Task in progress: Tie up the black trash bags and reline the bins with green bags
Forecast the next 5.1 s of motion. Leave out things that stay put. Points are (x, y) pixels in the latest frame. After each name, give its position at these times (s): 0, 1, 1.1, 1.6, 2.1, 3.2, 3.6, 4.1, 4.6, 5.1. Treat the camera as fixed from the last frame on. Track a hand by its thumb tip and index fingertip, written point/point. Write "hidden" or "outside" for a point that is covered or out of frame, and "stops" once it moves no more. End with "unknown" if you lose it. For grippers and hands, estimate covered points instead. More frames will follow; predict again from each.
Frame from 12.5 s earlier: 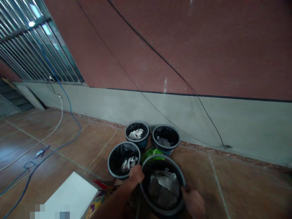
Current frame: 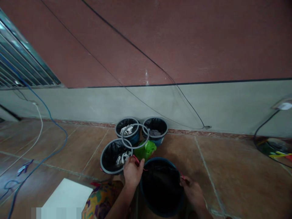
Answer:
left hand: (142, 159)/(139, 163) (154, 168)/(157, 168) (154, 169)/(158, 169) (155, 169)/(159, 169) (155, 169)/(159, 169) (161, 171)/(164, 170) (160, 168)/(164, 170) stops
right hand: (181, 179)/(179, 180) (165, 164)/(164, 167) (162, 165)/(162, 168) (160, 167)/(159, 170) (159, 167)/(157, 168) (165, 165)/(164, 167) stops

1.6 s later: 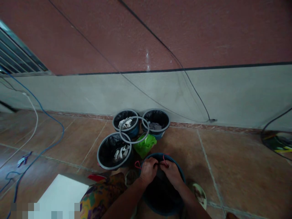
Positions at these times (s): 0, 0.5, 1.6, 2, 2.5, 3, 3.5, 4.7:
left hand: (155, 166)/(159, 166) (155, 166)/(159, 165) (161, 168)/(164, 167) (161, 165)/(164, 167) (161, 165)/(166, 167) (161, 167)/(165, 169) (160, 165)/(164, 168) (159, 166)/(163, 170)
right hand: (160, 165)/(159, 167) (160, 165)/(157, 165) (166, 163)/(165, 164) (166, 164)/(165, 164) (165, 164)/(164, 165) (167, 164)/(165, 164) (167, 163)/(165, 164) (164, 165)/(162, 167)

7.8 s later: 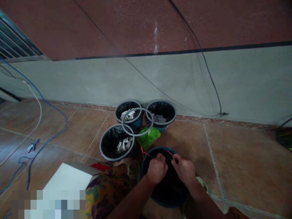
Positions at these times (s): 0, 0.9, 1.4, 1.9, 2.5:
left hand: (163, 163)/(165, 162) (167, 155)/(170, 161) (168, 156)/(171, 162) (168, 154)/(168, 160) (166, 159)/(169, 159)

